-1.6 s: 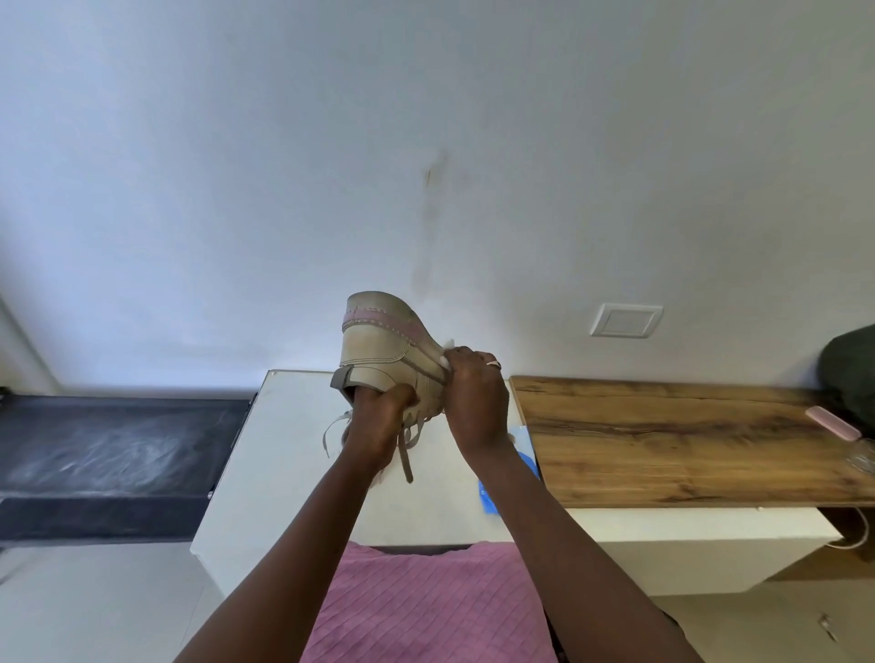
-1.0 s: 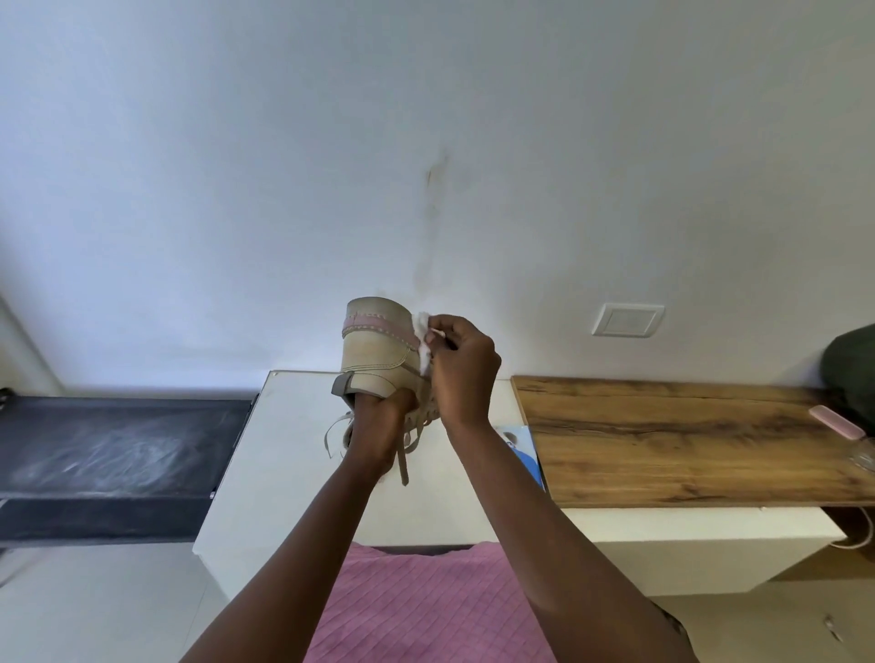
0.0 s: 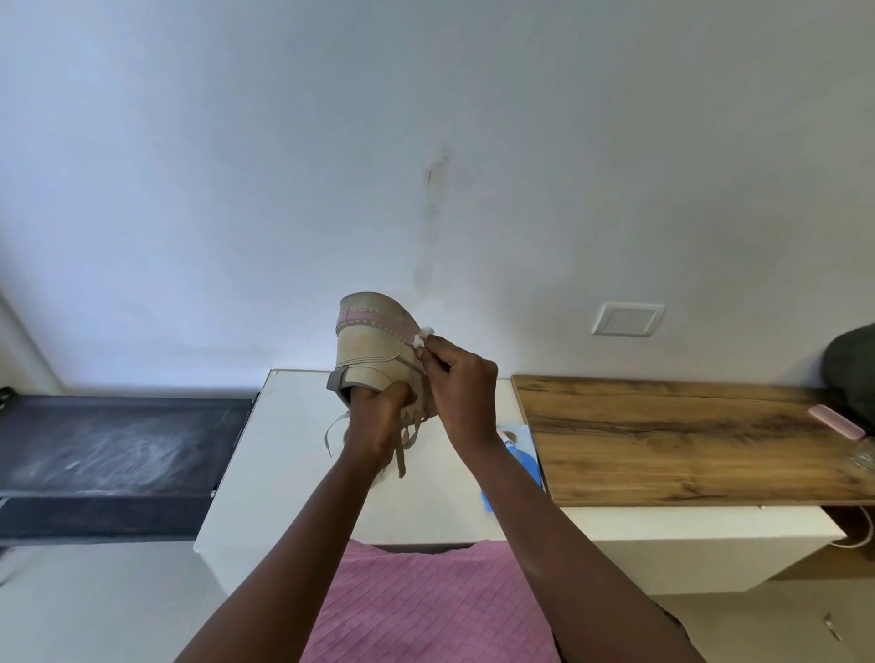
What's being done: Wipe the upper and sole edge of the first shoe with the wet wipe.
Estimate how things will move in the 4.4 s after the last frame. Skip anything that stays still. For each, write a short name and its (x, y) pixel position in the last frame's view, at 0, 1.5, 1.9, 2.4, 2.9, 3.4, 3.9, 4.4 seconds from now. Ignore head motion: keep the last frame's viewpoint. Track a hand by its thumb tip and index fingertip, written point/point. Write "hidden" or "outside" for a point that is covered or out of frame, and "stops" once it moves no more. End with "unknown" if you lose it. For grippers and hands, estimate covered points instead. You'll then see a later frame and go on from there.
white wet wipe: (422, 338) (428, 333) (465, 351) (427, 334) (473, 361) (424, 333) (440, 358) (452, 369)
left hand: (411, 391)/(412, 369) (412, 392)/(414, 373) (405, 396)/(389, 390) (410, 396)/(403, 385) (412, 398)/(394, 395) (416, 392)/(414, 378) (409, 403)/(395, 399) (399, 408)/(381, 410)
right hand: (421, 343)/(421, 337) (435, 335)/(425, 322) (464, 379)/(461, 361) (431, 354)/(423, 338) (467, 394)/(465, 369) (431, 351)/(430, 328) (435, 384)/(435, 361) (454, 404)/(445, 381)

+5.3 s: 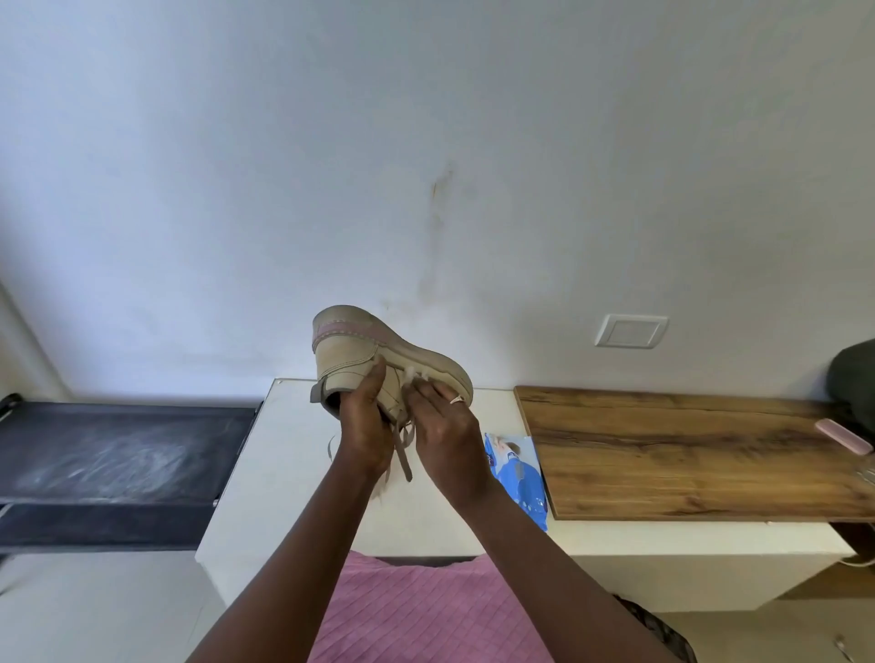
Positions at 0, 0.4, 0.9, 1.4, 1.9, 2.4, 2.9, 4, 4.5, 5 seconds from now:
beige and pink sneaker: (386, 366) (378, 370) (385, 378) (388, 391) (386, 389) (384, 387) (387, 372) (386, 379) (394, 376) (391, 366)
white wet wipe: (413, 376) (424, 381) (499, 370) (498, 380) (454, 354) (401, 362) (457, 340) (419, 339) (474, 326) (471, 325)
left hand: (386, 363)/(401, 356) (358, 354)/(387, 356) (348, 357)/(385, 356) (413, 394)/(413, 399) (428, 413)/(436, 430) (430, 414)/(433, 421) (429, 392)/(431, 415) (420, 406)/(427, 428) (441, 404)/(443, 424) (389, 356)/(435, 360)
right hand: (418, 400)/(408, 385) (434, 410)/(423, 385) (493, 379)/(499, 361) (490, 385)/(495, 377) (460, 372)/(451, 355) (425, 380)/(400, 367) (463, 356)/(449, 347) (441, 364)/(413, 340) (481, 345)/(468, 331) (405, 363)/(403, 339)

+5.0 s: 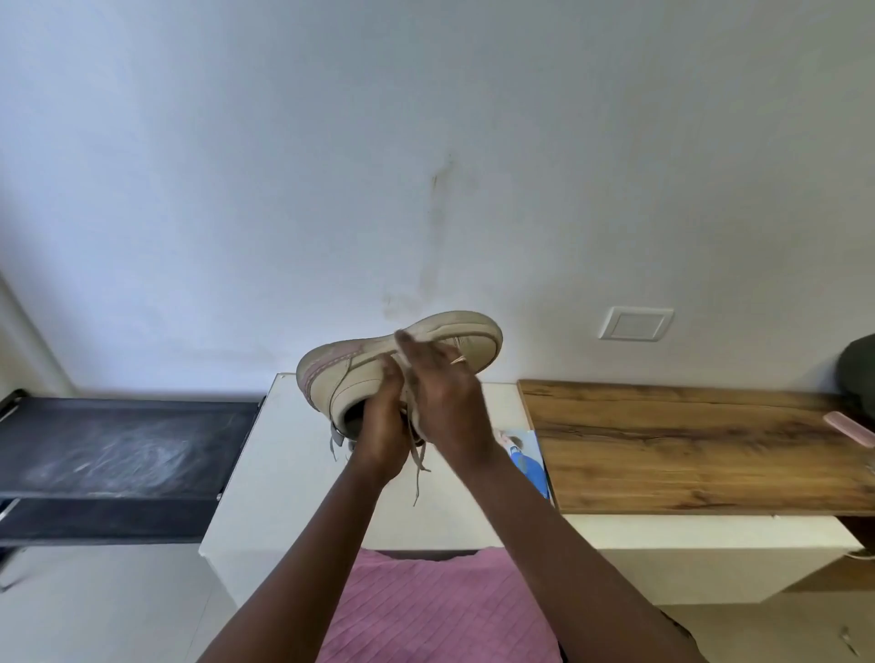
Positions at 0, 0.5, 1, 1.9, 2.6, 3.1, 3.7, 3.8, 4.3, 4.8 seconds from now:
beige and pink sneaker: (390, 361) (396, 366) (390, 367) (391, 369) (401, 368) (400, 385) (422, 384) (422, 381) (434, 396) (431, 417)
white wet wipe: (471, 319) (468, 318) (414, 342) (437, 315) (445, 335) (461, 322) (479, 307) (482, 318) (481, 348) (480, 365)
left hand: (387, 350)/(434, 355) (376, 346)/(427, 355) (413, 387)/(426, 395) (407, 392)/(428, 404) (375, 376)/(402, 356) (385, 395)/(409, 371) (392, 388)/(412, 370) (400, 395)/(418, 374) (408, 412)/(428, 394) (419, 425)/(439, 415)
right hand: (403, 358)/(401, 333) (486, 337)/(468, 316) (434, 351)/(417, 344) (451, 347)/(437, 327) (455, 362)/(435, 343) (430, 361)/(406, 347) (491, 333)/(480, 309) (484, 348)/(481, 322) (483, 368)/(482, 345) (440, 387)/(427, 389)

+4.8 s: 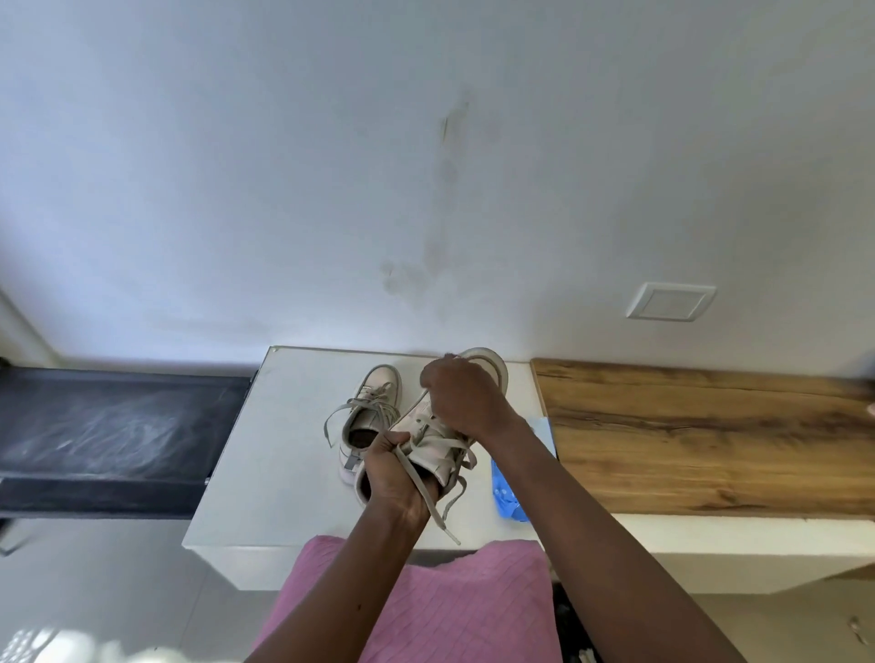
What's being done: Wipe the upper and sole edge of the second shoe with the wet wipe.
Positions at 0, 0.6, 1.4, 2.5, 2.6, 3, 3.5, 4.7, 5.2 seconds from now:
beige and pink sneaker: (432, 427) (445, 420) (446, 424) (450, 449) stops
beige and pink sneaker: (368, 416) (368, 416) (368, 416) (373, 409) (373, 409) (376, 407) (381, 410) (415, 322) (430, 334)
white wet wipe: (493, 358) (491, 373) (488, 402) (429, 388) (410, 410) (405, 458) (412, 432) (439, 323) (428, 324)
left hand: (417, 435)/(442, 421) (425, 422)/(438, 408) (434, 409)/(440, 402) unknown
right hand: (445, 383)/(429, 384) (495, 400)/(488, 373) (496, 415)/(491, 402) (447, 396)/(428, 375) (431, 402)/(413, 381) (408, 429)/(406, 435) (427, 416)/(410, 415) (442, 345)/(432, 322) (450, 342)/(426, 327)

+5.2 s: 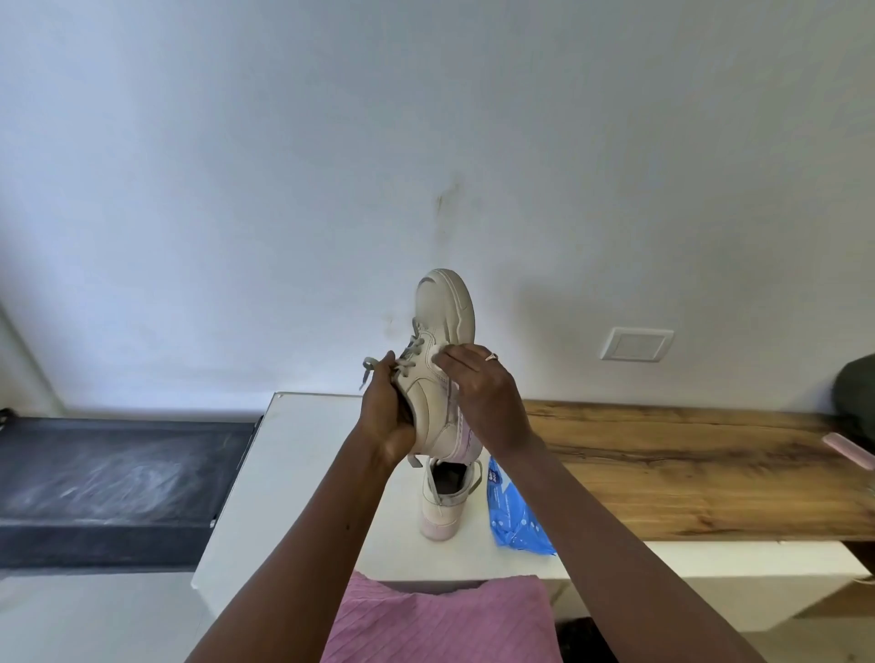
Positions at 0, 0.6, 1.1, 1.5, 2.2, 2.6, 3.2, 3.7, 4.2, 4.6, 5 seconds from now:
beige and pink sneaker: (437, 364) (445, 354) (450, 347) (458, 347) (459, 350) (456, 344) (448, 342) (450, 337) (454, 344) (453, 355) (455, 356)
white wet wipe: (437, 354) (407, 370) (423, 359) (427, 353) (471, 316) (486, 285) (486, 257) (495, 253) (516, 240) (495, 301) (480, 256)
left hand: (399, 355)/(446, 356) (400, 343)/(446, 352) (397, 329)/(445, 344) (405, 335)/(454, 348) (451, 360)/(459, 344) (451, 351)/(454, 339) (461, 362)/(451, 337) (466, 356)/(455, 329) (462, 353)/(449, 339) (442, 354)/(441, 339) (437, 355)/(444, 341)
right hand: (456, 368)/(435, 357) (417, 403)/(406, 378) (440, 368)/(426, 362) (440, 366)/(428, 354) (480, 348)/(465, 324) (488, 322)/(476, 296) (511, 297)/(488, 265) (511, 292)/(489, 268) (530, 273)/(512, 249) (499, 341)/(485, 307) (508, 285)/(481, 258)

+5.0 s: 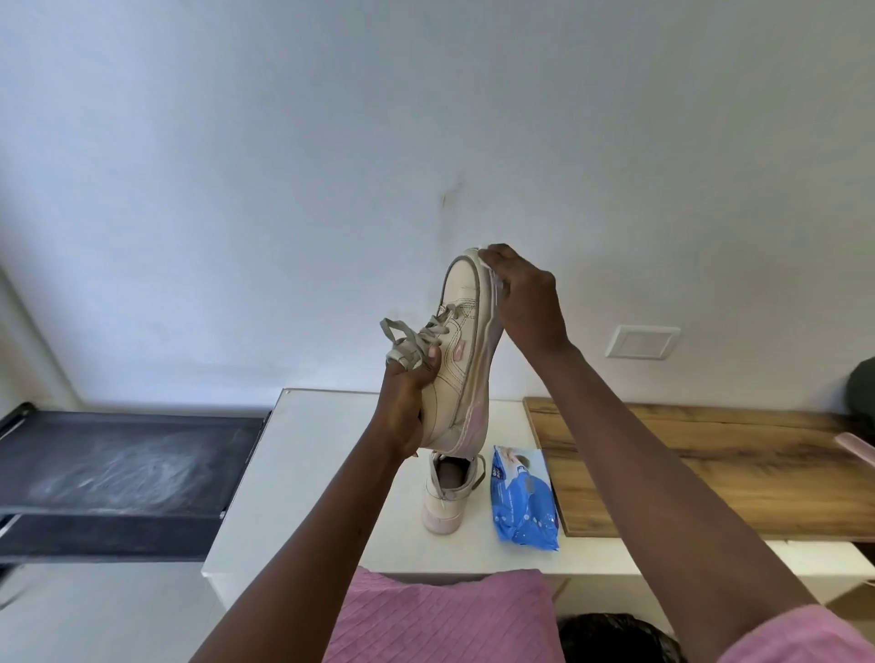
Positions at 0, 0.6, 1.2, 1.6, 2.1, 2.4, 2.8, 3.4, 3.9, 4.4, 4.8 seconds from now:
beige and pink sneaker: (455, 351) (445, 355) (464, 365) (453, 360) (461, 364) (451, 362) (452, 360) (449, 379) (435, 372) (443, 373) (434, 369)
white wet wipe: (480, 253) (461, 340) (488, 267) (444, 342) (487, 279) (458, 346) (466, 309) (464, 326) (450, 375) (455, 340) (419, 379)
left hand: (437, 350)/(445, 336) (421, 344)/(448, 339) (446, 351)/(459, 342) (422, 348)/(452, 344) (434, 346)/(459, 344) (420, 348)/(446, 344) (423, 346)/(447, 343) (415, 357)/(444, 359) (399, 356)/(436, 356) (409, 353)/(438, 353) (370, 337)/(436, 350)
right hand: (508, 281)/(481, 255) (477, 355)/(458, 341) (507, 293)/(487, 271) (457, 362)/(440, 350) (501, 322)/(482, 289) (471, 360)/(456, 341) (484, 322)/(463, 307) (479, 336)/(460, 325) (465, 378)/(451, 365) (465, 349)/(453, 334) (429, 393)/(415, 387)

